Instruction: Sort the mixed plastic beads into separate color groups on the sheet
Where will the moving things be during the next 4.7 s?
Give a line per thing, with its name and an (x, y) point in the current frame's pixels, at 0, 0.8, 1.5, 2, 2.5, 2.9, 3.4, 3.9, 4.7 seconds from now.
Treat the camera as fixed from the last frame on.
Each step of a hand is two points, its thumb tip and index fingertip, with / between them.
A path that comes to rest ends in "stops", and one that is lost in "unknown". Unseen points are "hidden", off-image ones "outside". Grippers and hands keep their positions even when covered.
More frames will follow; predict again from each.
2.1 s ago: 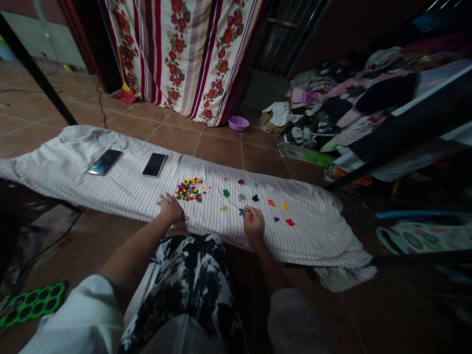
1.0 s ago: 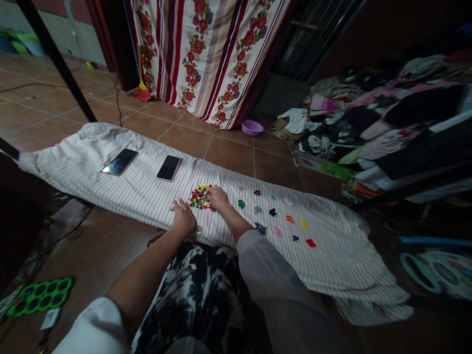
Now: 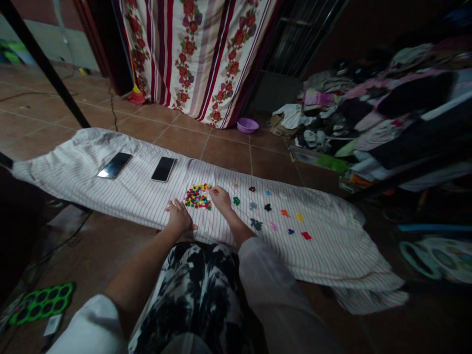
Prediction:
dark gray bead: (210, 191) (263, 230) (259, 222) hidden hidden hidden hidden hidden hidden
right hand: (212, 191)/(210, 193) (265, 230)/(263, 227) (262, 226)/(258, 221) (248, 224)/(251, 218) (251, 224)/(249, 221) (256, 224)/(251, 218) (222, 199)/(218, 195) (203, 186)/(198, 183) (203, 188)/(198, 186)

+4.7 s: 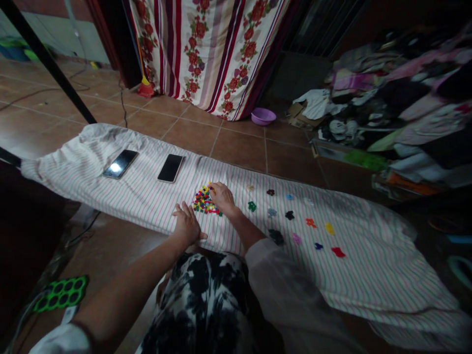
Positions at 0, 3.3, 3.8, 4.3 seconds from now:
left hand: (209, 234)/(192, 207) (197, 256)/(191, 239) (183, 219)/(178, 218) (181, 202)/(180, 201)
right hand: (212, 190)/(207, 188) (326, 264)/(319, 253) (324, 262)/(319, 254) (338, 259)/(325, 251)

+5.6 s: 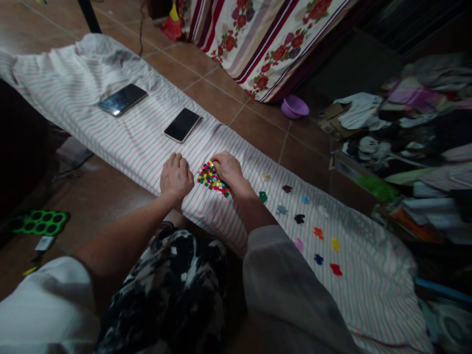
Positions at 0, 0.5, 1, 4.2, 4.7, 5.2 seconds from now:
small dark bead: hidden (220, 160) (244, 180) hidden hidden hidden
right hand: (215, 162)/(211, 162) (221, 164)/(217, 160) (246, 184)/(242, 181) unknown

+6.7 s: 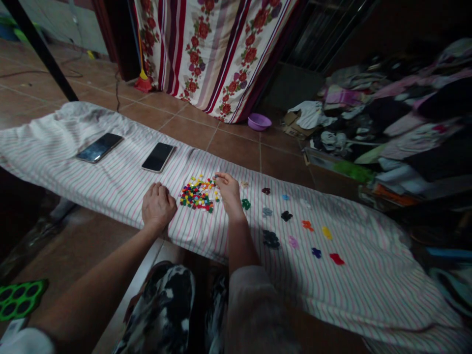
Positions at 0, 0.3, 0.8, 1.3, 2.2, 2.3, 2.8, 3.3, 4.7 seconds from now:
gray bead: (215, 176) (219, 177) (238, 183) (286, 203) (271, 226) (270, 227) (266, 224) hidden hidden
right hand: (217, 179)/(214, 175) (222, 178)/(220, 176) (240, 187)/(238, 182) (287, 206)/(283, 201) (278, 230)/(269, 227) (277, 231)/(268, 229) (274, 229)/(264, 228) (260, 208)/(254, 211) (203, 182)/(199, 181)

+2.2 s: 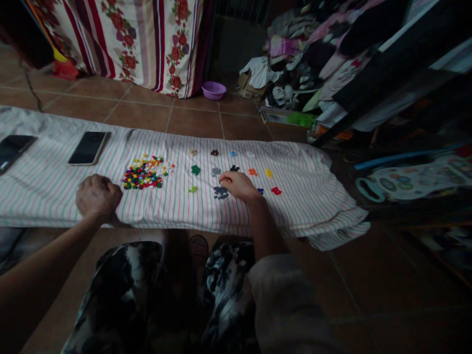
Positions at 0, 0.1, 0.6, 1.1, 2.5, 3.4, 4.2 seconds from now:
dark brown bead: hidden hidden hidden hidden hidden (152, 150) (213, 152)
right hand: (225, 183)/(219, 183) (225, 183)/(218, 185) (223, 182)/(215, 185) (203, 168)/(201, 173) (148, 161)/(146, 161) (151, 149)/(153, 149) (217, 155)/(213, 152)

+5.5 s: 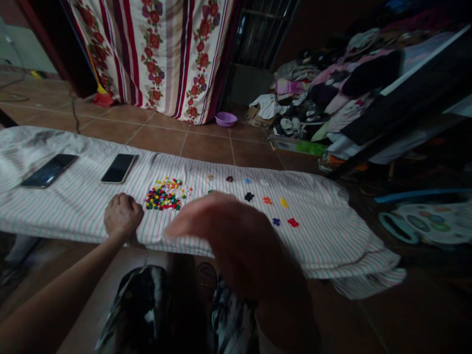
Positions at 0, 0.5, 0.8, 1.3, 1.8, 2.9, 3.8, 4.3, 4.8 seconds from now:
dark gray bead: hidden hidden hidden hidden hidden (168, 175) (221, 179) (236, 206) (234, 210)

